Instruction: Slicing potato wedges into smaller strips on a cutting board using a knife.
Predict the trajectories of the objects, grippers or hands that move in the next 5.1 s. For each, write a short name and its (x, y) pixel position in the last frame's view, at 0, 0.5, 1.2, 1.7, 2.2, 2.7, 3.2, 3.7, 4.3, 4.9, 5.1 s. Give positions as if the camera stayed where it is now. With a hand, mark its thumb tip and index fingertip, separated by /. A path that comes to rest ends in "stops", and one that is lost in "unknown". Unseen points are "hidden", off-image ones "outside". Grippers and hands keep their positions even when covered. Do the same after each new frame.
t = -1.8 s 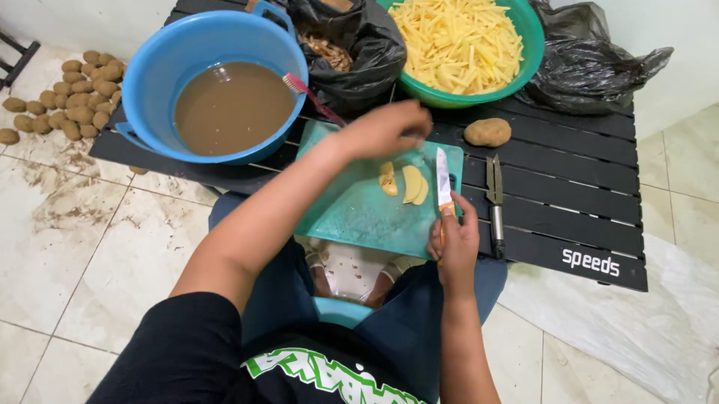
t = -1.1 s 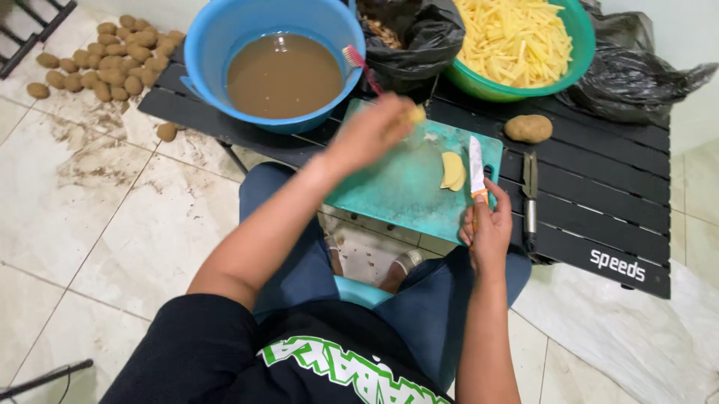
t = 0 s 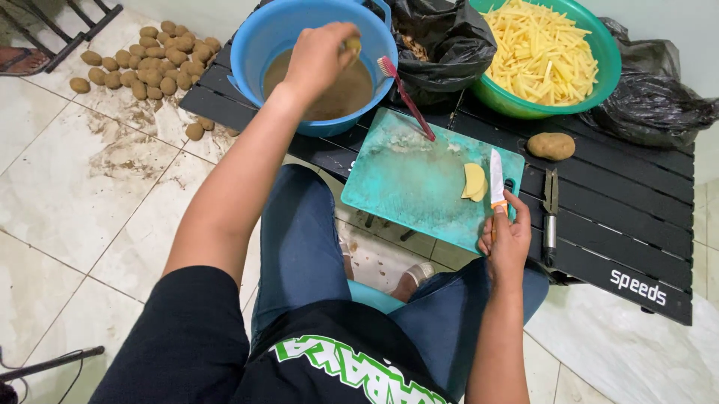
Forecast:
paring knife with orange handle: (497, 195) (498, 194) (448, 189) (429, 176) (440, 180) (441, 190) (437, 197) (409, 204) (404, 206) (404, 208) (408, 203)
peeled potato wedge with brown blemish: (353, 46) (422, 157) (415, 174) (413, 171) (413, 174) (411, 179) stops
left hand: (348, 45)/(355, 39) (424, 148)/(431, 135) (414, 192)/(409, 159) (411, 193)/(406, 160) (411, 196)/(410, 162) (403, 196)/(410, 173) (401, 193)/(405, 174) (400, 192)/(394, 182) stops
right hand: (501, 206)/(503, 192) (500, 206)/(505, 190) (453, 201)/(453, 185) (431, 185)/(427, 173) (445, 190)/(442, 173) (444, 202)/(444, 186) (445, 212)/(442, 197) (409, 222)/(412, 204) (400, 228)/(404, 210) (399, 227)/(404, 209) (400, 222)/(407, 205)

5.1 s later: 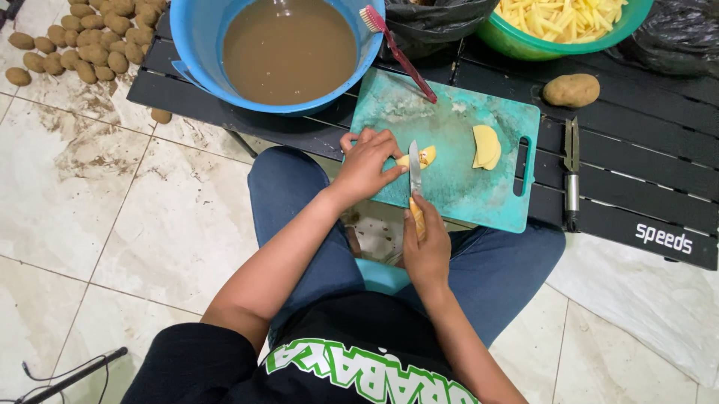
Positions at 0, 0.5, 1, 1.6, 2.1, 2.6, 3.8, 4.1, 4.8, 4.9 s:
paring knife with orange handle: (416, 190) (426, 192) (434, 189) (421, 203) (412, 202) (414, 201) (414, 195) stops
right hand: (409, 213)/(415, 192) (420, 216)/(424, 199) (430, 213)/(433, 195) (418, 226)/(422, 209) (413, 223)/(415, 206) (412, 222)/(414, 204) (414, 215)/(415, 198) stops

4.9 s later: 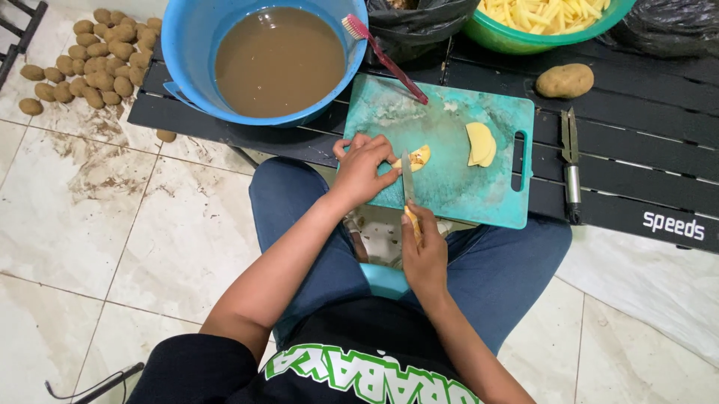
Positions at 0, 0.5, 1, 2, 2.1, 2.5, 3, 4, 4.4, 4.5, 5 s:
paring knife with orange handle: (409, 198) (409, 194) (409, 194) (426, 197) (438, 191) (416, 191) (436, 184) (431, 190) (426, 184) (427, 189) (431, 190)
right hand: (408, 215)/(409, 201) (407, 213)/(408, 199) (406, 214)/(407, 199) (429, 216)/(428, 201) (444, 214)/(440, 199) (426, 213)/(425, 196) (441, 203)/(443, 188) (429, 210)/(432, 195) (424, 204)/(427, 190) (423, 208)/(428, 194) (426, 211)/(431, 196)

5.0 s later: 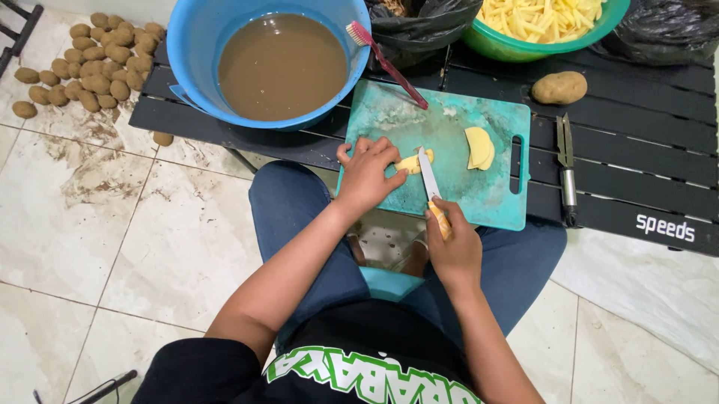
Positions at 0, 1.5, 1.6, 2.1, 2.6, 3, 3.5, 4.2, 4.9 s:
paring knife with orange handle: (433, 192) (438, 184) (437, 186) (440, 180) (462, 182) (456, 199) (461, 197) (464, 185) (460, 198)
peeled potato wedge with brown blemish: (415, 163) (413, 164) (414, 163) (416, 163) (413, 167) (411, 172) (414, 175) (414, 177) (422, 175)
left hand: (404, 174)/(394, 166) (404, 174)/(400, 163) (404, 175)/(399, 165) (403, 173)/(396, 168) (403, 180)/(397, 170) (409, 188)/(400, 172) (403, 185)/(404, 170) (403, 188)/(400, 172) (415, 189)/(411, 176)
right hand: (428, 212)/(433, 198) (444, 202)/(444, 191) (442, 203)/(441, 193) (442, 196)/(442, 186) (472, 199)/(466, 191) (465, 213)/(460, 207) (469, 209)/(465, 202) (476, 204)/(470, 191) (467, 220)/(467, 207)

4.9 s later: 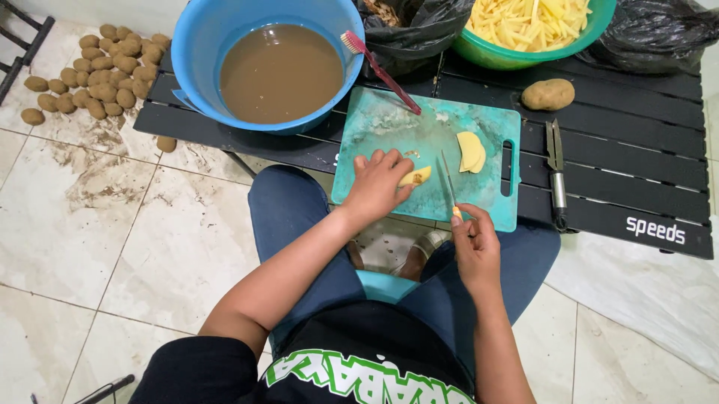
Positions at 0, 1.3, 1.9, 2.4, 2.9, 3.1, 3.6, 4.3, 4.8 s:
paring knife with orange handle: (453, 199) (414, 207) (411, 208) (416, 205) (443, 202) (422, 210) (427, 200) (435, 187) (440, 194)
peeled potato wedge with brown blemish: (416, 177) (403, 154) (407, 150) (417, 166) (405, 160) (411, 157) (400, 185) (384, 172) (403, 164)
left hand: (409, 190)/(406, 178) (394, 157)/(405, 150) (393, 158)/(402, 154) (399, 174)/(407, 169) (392, 165)/(398, 167) (396, 165)/(400, 163) (391, 176)/(390, 179) (390, 191)/(377, 161) (406, 184)/(397, 153)
right hand: (460, 220)/(459, 207) (415, 232)/(420, 212) (412, 234)/(419, 213) (414, 227)/(420, 210) (438, 228)/(445, 214) (428, 232)/(432, 215) (441, 218)/(435, 205) (444, 200)/(442, 194) (452, 204)/(451, 200)

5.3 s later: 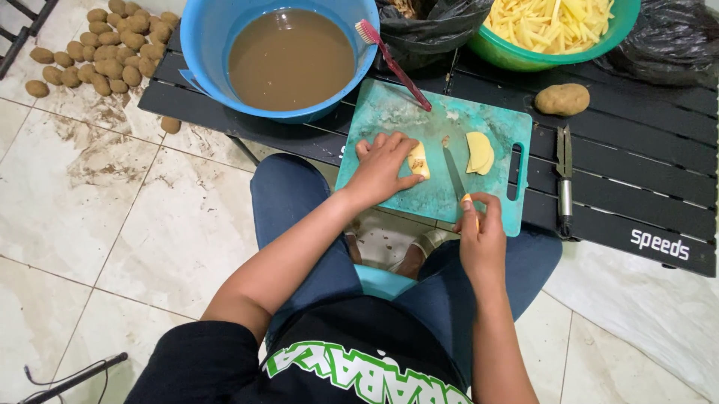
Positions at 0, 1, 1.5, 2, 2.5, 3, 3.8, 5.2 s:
paring knife with orange handle: (461, 191) (438, 161) (446, 189) (473, 202) (470, 194) (443, 180) (439, 173) (435, 172)
right hand: (469, 203)/(469, 196) (442, 175)/(440, 165) (453, 209)/(450, 193) (482, 216)/(475, 203) (482, 207)/(477, 195) (448, 197)/(445, 182) (443, 191)/(440, 180) (439, 188)/(435, 173)

